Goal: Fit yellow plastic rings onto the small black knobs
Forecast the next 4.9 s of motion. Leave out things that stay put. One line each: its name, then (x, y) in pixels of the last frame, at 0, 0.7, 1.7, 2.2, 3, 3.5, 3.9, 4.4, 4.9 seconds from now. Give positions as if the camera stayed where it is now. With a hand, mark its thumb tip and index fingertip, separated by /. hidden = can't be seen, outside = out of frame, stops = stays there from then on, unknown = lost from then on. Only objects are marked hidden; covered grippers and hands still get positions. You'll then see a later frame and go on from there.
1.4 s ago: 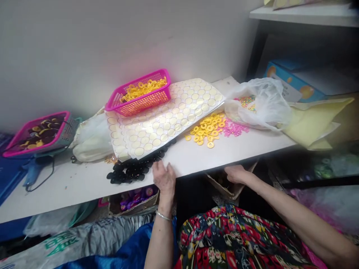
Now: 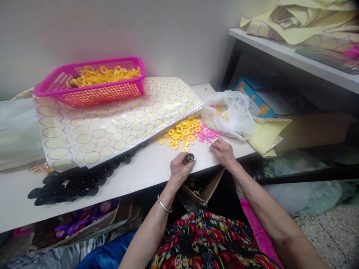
yellow plastic ring with tab: hidden hidden hidden hidden hidden hidden hidden (203, 159) (198, 172)
left hand: (193, 161)/(190, 155) (194, 162)/(191, 156) (194, 162)/(191, 156) (194, 162)/(192, 157) (192, 163)/(192, 161) (194, 163)/(192, 160) (193, 163)/(192, 155) (192, 163)/(190, 155) (198, 172)/(194, 174)
right hand: (211, 147)/(209, 150) (211, 152)/(210, 155) (211, 150)/(209, 150) (208, 150)/(207, 152) (193, 158)/(191, 161) (195, 148)/(192, 148) (187, 150)/(185, 150) (207, 157)/(201, 162) (196, 177)/(196, 175)

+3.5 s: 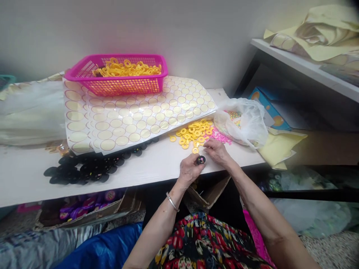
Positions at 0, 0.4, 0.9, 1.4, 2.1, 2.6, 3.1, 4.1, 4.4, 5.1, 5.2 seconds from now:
yellow plastic ring with tab: hidden hidden (217, 161) (209, 172) (201, 157) (204, 158) (203, 160) (204, 157) (204, 159) stops
left hand: (204, 164)/(202, 160) (203, 163)/(202, 156) (205, 163)/(203, 155) (210, 173)/(205, 174) (199, 157)/(196, 156) (202, 155)/(200, 154) (205, 155)/(204, 156) (206, 156)/(204, 160) (209, 153)/(203, 160) (206, 152)/(201, 161) (204, 151)/(201, 160)
right hand: (207, 149)/(203, 149) (198, 150)/(195, 150) (222, 158)/(215, 163) (209, 177)/(208, 175) (200, 161)/(202, 160) (203, 160)/(201, 154) (205, 152)/(203, 161) (202, 164)/(203, 159) (202, 163)/(204, 159) (203, 159)/(206, 160) (204, 153)/(206, 159)

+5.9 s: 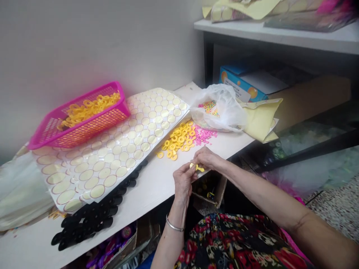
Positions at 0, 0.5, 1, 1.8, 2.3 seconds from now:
small black knob: (194, 169) (198, 171) (213, 181) (209, 177) (185, 196)
yellow plastic ring with tab: (197, 167) (199, 168) (218, 176) (222, 221) hidden
left hand: (196, 165)/(195, 161) (208, 173)/(202, 165) (221, 184)/(217, 175) (219, 184)/(211, 172) (194, 200)/(187, 187)
right hand: (192, 161)/(195, 161) (204, 161)/(203, 163) (217, 189)/(214, 178) (225, 165)/(223, 170) (233, 201)/(231, 197)

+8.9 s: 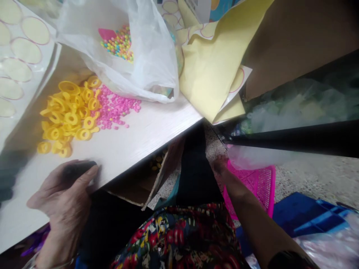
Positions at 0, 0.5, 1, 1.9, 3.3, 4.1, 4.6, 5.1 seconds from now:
small black knob: (80, 172) (79, 174) (34, 195) (70, 178) (73, 179) (68, 178) stops
yellow plastic ring with tab: hidden (215, 167) outside (83, 163) (83, 163) (83, 163) (83, 163) (86, 162)
left hand: (104, 166)/(88, 161) (99, 170)/(82, 161) (56, 242)/(48, 214) (87, 178)/(79, 170) (85, 179)/(85, 174) unknown

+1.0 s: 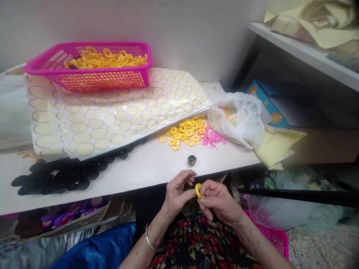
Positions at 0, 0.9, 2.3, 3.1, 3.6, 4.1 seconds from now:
yellow plastic ring with tab: (199, 190) (207, 155) stops
left hand: (196, 190)/(193, 173) (195, 164)/(193, 158) (193, 164)/(193, 161) unknown
right hand: (204, 201)/(204, 196) (218, 149)/(216, 149) (193, 160)/(192, 163) (199, 162)/(203, 161) (215, 156)/(214, 159) (204, 158)/(207, 156)

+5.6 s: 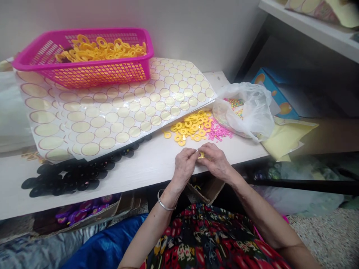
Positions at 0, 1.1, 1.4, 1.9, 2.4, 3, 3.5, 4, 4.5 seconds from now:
yellow plastic ring with tab: (201, 155) (205, 152) (207, 151) (206, 149) (205, 156) (202, 158) (214, 150) stops
left hand: (199, 153)/(201, 153) (202, 152)/(200, 154) (201, 152)/(200, 155) (206, 149)/(199, 156) (202, 151)/(201, 158) (206, 166)/(204, 158) (203, 166)/(201, 158) (203, 167)/(207, 158) (205, 166)/(205, 160)
right hand: (199, 158)/(196, 153) (202, 150)/(200, 154) (198, 159)/(198, 155) (199, 158)/(201, 154) (196, 161)/(199, 156) (202, 156)/(202, 154) (215, 149)/(213, 149) (210, 154)/(204, 153) (209, 161)/(206, 157)

